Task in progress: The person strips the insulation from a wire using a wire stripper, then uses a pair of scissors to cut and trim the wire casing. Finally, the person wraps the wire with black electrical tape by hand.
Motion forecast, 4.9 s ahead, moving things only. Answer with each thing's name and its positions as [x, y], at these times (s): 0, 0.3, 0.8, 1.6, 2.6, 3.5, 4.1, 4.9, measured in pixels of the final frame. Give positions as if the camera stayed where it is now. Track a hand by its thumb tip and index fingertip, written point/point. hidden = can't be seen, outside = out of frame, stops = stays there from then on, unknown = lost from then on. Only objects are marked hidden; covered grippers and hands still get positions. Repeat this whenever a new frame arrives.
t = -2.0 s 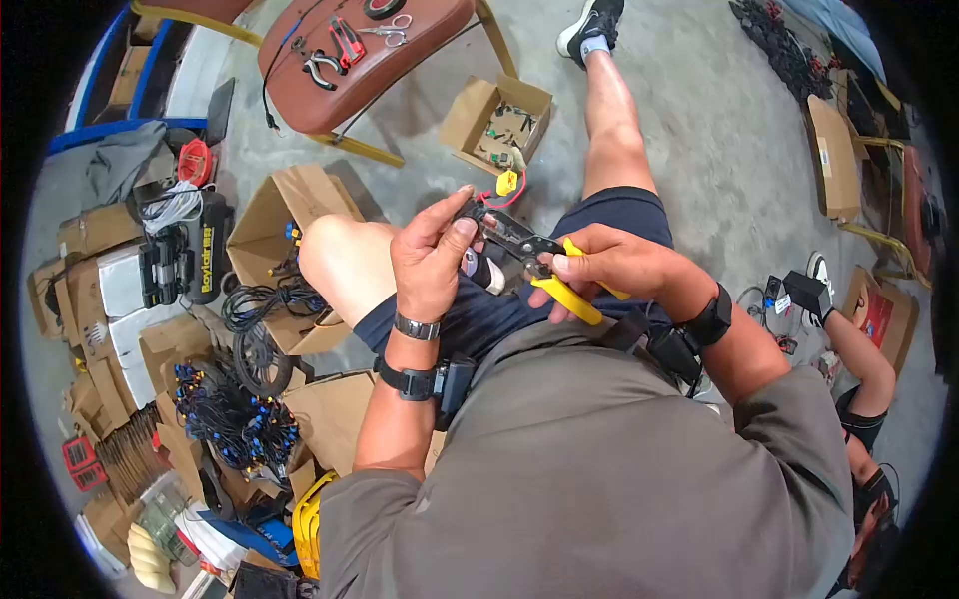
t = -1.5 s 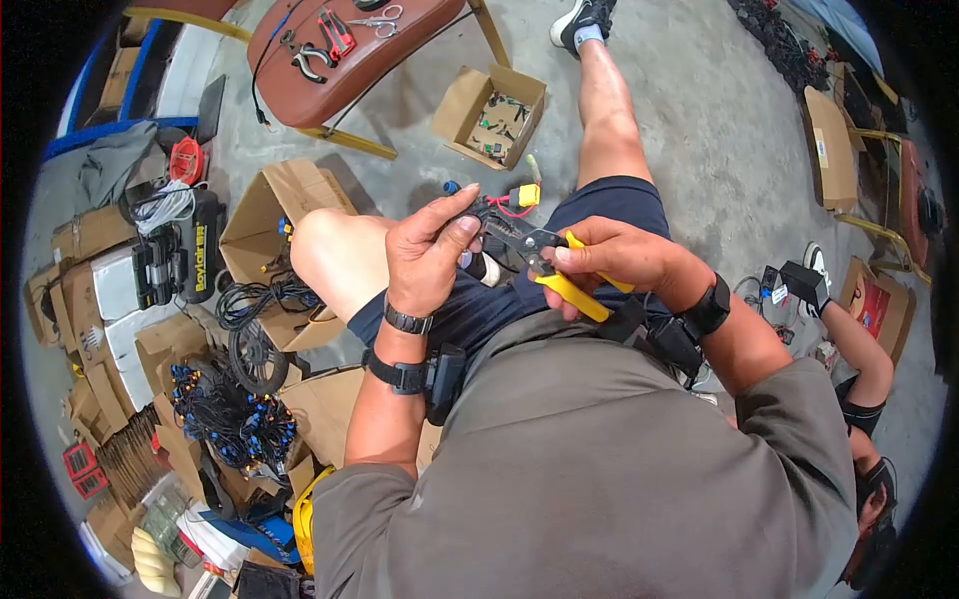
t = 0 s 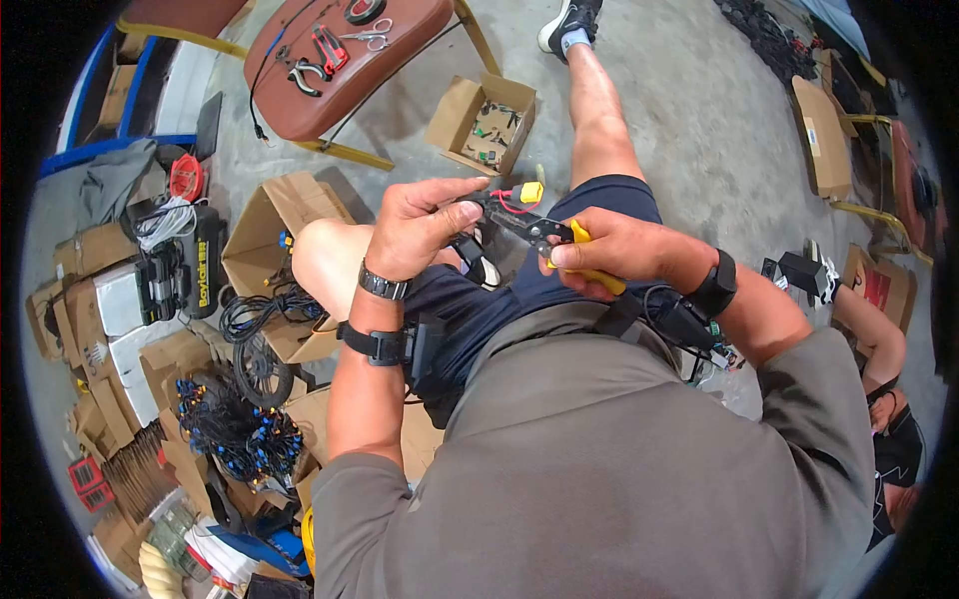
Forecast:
yellow-handled wire stripper: [548, 234] [578, 247] [554, 214] [535, 229] [515, 168] [512, 168] [512, 175] [529, 173]
black cable harness with red wires and yellow connector: [482, 201] [504, 236] [476, 186] [469, 200] [449, 218] [453, 214] stops
left hand: [476, 210]/[482, 186] [495, 242]/[507, 220] [470, 199]/[473, 166] [464, 213]/[464, 183] [440, 202]/[461, 207] [465, 216]/[451, 198] [475, 212]/[461, 187] [471, 211]/[456, 196]
right hand: [551, 261]/[556, 277] [584, 277]/[602, 285] [555, 232]/[559, 254] [539, 245]/[535, 267] [505, 199]/[506, 202] [496, 209]/[486, 185] [496, 218]/[486, 191] [507, 219]/[496, 186]

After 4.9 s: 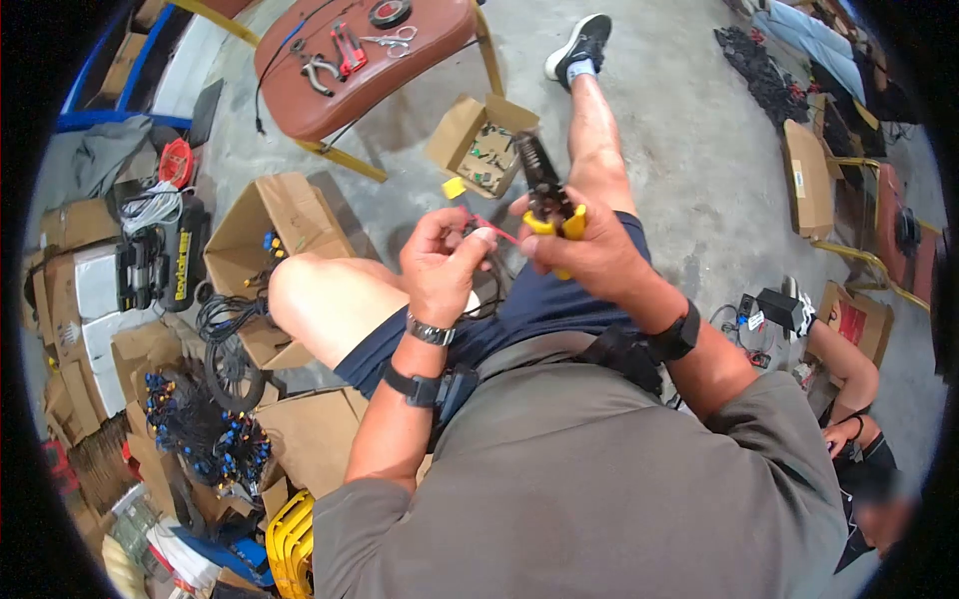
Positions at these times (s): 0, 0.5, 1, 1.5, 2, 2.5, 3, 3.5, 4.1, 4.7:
yellow-handled wire stripper: [550, 204] [539, 203] [529, 220] [541, 201] [541, 192] [535, 200] [529, 203] [526, 212] [536, 166] [531, 150]
black cable harness with red wires and yellow connector: [472, 231] [464, 226] [464, 233] [470, 239] [478, 241] [473, 242] [465, 238] [472, 243] [512, 258] [508, 240]
left hand: [483, 234]/[469, 218] [464, 222]/[455, 208] [463, 235]/[458, 217] [459, 240]/[462, 217] [469, 241]/[470, 219] [446, 222]/[451, 220] [427, 222]/[445, 216] [436, 224]/[453, 215] [513, 237]/[522, 227] [518, 239]/[512, 232]
right hand: [524, 247]/[515, 213] [520, 240]/[514, 214] [515, 247]/[508, 235] [524, 230]/[518, 209] [524, 240]/[514, 200] [521, 251]/[511, 212] [515, 246]/[504, 211] [514, 255]/[505, 223] [520, 218]/[510, 179] [509, 192]/[513, 159]

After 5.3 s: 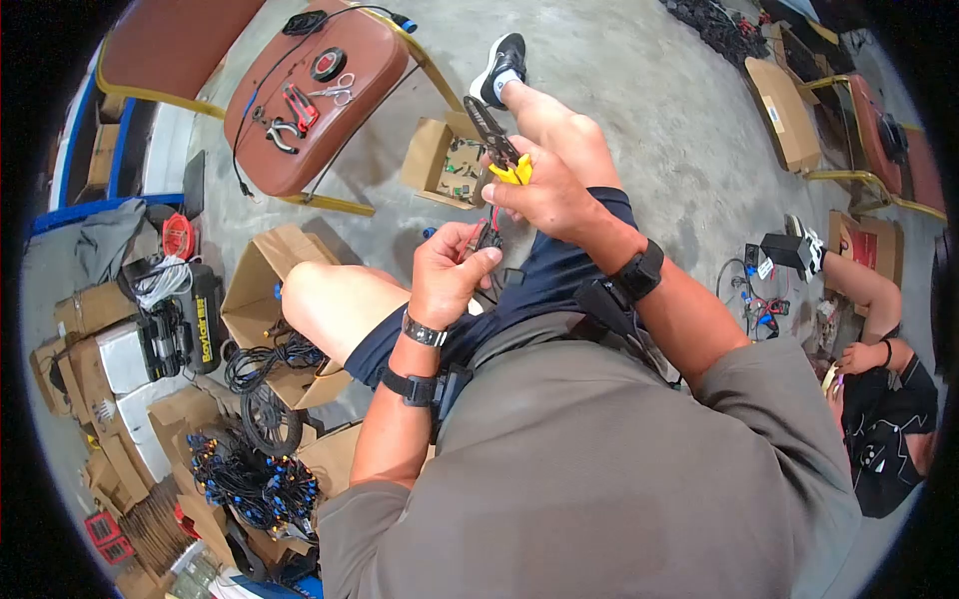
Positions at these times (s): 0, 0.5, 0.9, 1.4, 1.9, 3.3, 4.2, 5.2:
yellow-handled wire stripper: [503, 154] [482, 175] [468, 183] [483, 158] [468, 203] [446, 200] [322, 25] [342, 43]
black cable harness with red wires and yellow connector: [489, 240] [442, 232] [465, 231] [470, 216] [403, 207] [379, 206] [410, 182] [343, 242]
left hand: [494, 254]/[490, 232] [439, 231]/[440, 222] [460, 221]/[470, 215] [466, 238]/[477, 230] [400, 233]/[412, 217] [380, 217]/[394, 215] [422, 189]/[426, 179] [333, 278]/[342, 264]
right hand: [487, 193]/[488, 168] [468, 218]/[471, 192] [463, 226]/[456, 198] [471, 185]/[467, 175] [471, 224]/[467, 217] [471, 214]/[462, 206] [358, 41]/[350, 25] [416, 214]/[416, 215]

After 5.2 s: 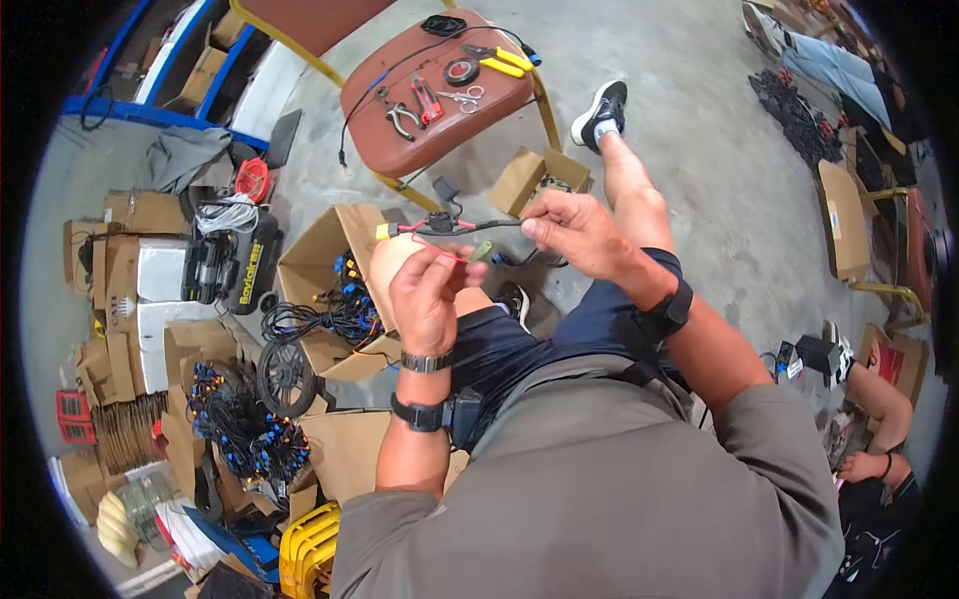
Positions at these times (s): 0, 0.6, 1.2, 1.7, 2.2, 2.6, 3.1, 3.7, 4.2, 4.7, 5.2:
black cable harness with red wires and yellow connector: [457, 228] [474, 273] [410, 282] [299, 294] [287, 268] [487, 265] [522, 268] [519, 269] [519, 268] [519, 276] [530, 275]
left hand: [440, 255]/[450, 246] [461, 287]/[460, 276] [389, 286]/[386, 270] [267, 321]/[271, 283] [286, 306]/[291, 271] [486, 276]/[491, 266] [520, 280]/[526, 277] [519, 276]/[524, 273] [520, 276]/[526, 272] [522, 282]/[527, 275] [532, 286]/[535, 278]
right hand: [528, 225]/[525, 226] [534, 262]/[537, 261] [534, 304]/[527, 303] [503, 266]/[504, 263] [506, 90]/[472, 89] [601, 113]/[603, 105] [604, 182]/[612, 178] [611, 168]/[620, 165] [614, 174]/[623, 170] [598, 214]/[589, 196] [567, 262]/[557, 241]

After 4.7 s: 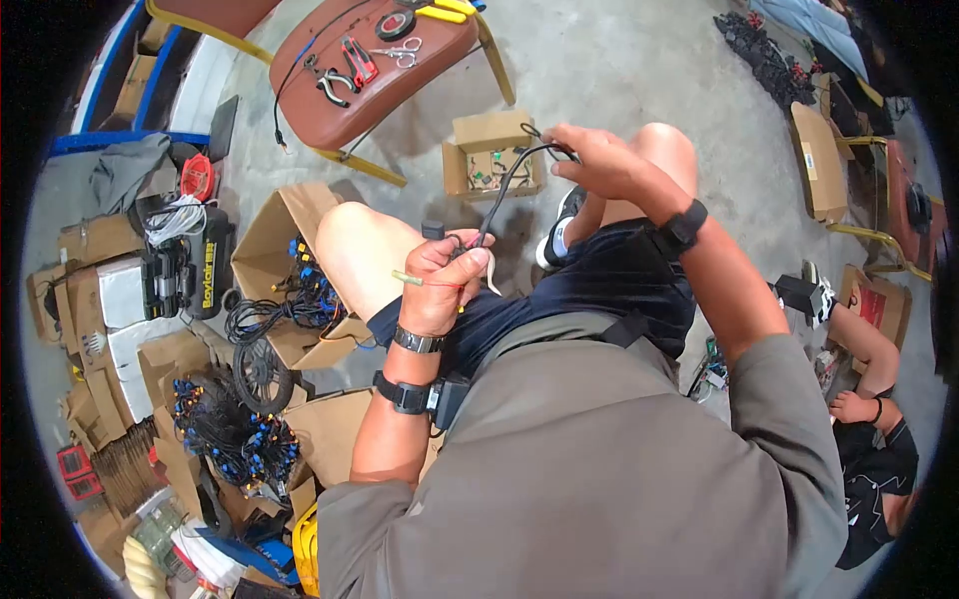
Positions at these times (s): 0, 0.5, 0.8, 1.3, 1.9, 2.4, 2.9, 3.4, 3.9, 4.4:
black cable harness with red wires and yellow connector: [479, 243] [492, 245] [495, 245] [502, 261] [513, 283] [517, 267] [523, 263] [516, 266] [522, 257] [536, 236]
left hand: [483, 252]/[488, 242] [495, 257]/[498, 246] [495, 259]/[492, 246] [485, 272]/[488, 241] [499, 306]/[508, 266] [523, 285]/[521, 272] [525, 278]/[510, 198] [523, 278]/[519, 190] [537, 268]/[525, 182] [525, 236]/[534, 233]
right hand: [562, 164]/[551, 144] [533, 225]/[519, 202] [529, 234]/[541, 221] [535, 266]/[539, 272] [559, 276]/[567, 267] [553, 262]/[552, 239] [551, 259]/[554, 237] [536, 255]/[548, 250] [532, 241]/[548, 245] [560, 216]/[568, 225]

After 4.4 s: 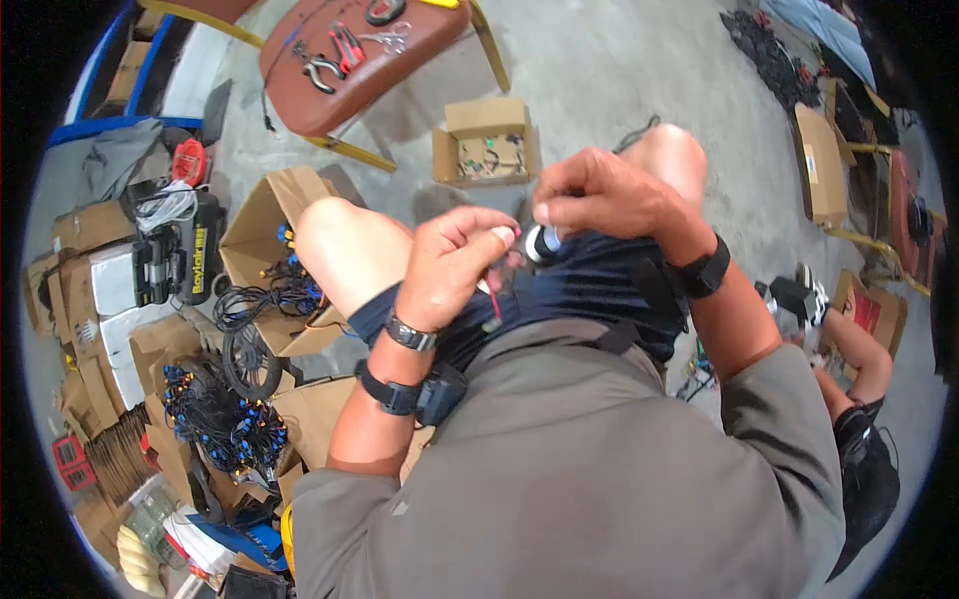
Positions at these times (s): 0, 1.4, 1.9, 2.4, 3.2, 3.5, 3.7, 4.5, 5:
black cable harness with red wires and yellow connector: [517, 234] [454, 159] [436, 167] [474, 159] [511, 157] [506, 159] [507, 155] [508, 165] [506, 163]
left hand: [505, 234]/[515, 230] [452, 170]/[458, 188] [431, 151]/[454, 157] [477, 173]/[485, 169] [507, 171]/[509, 154] [499, 163]/[507, 157] [505, 164]/[511, 165] [508, 175]/[513, 170] [507, 174]/[512, 167]
right hand: [542, 214]/[551, 223] [455, 123]/[461, 120] [418, 131]/[447, 122] [470, 102]/[489, 103] [519, 101]/[523, 92] [518, 104]/[521, 96] [517, 104]/[520, 96] [509, 102]/[512, 99] [505, 97]/[514, 95]

